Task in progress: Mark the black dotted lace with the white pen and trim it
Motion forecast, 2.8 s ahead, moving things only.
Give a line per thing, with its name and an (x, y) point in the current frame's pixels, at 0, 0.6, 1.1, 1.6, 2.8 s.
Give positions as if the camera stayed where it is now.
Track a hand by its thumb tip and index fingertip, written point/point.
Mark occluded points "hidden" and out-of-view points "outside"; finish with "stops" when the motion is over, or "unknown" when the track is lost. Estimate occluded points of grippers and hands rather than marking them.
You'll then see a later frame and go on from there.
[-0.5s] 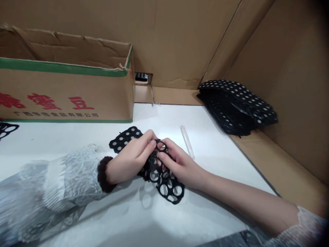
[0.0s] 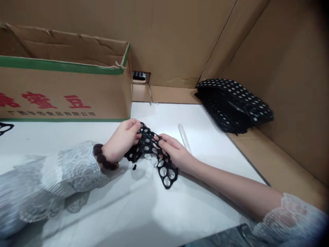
black dotted lace piece: (149, 147) (152, 151) (153, 153) (153, 151) (154, 150)
left hand: (145, 126)/(144, 130) (146, 129)/(147, 133) (152, 148)/(154, 150) (151, 149)/(153, 153) (146, 156)/(150, 158)
right hand: (157, 141)/(156, 145) (156, 150)/(158, 150) (156, 150)/(158, 151) (154, 153)/(154, 152) (155, 162)/(166, 164)

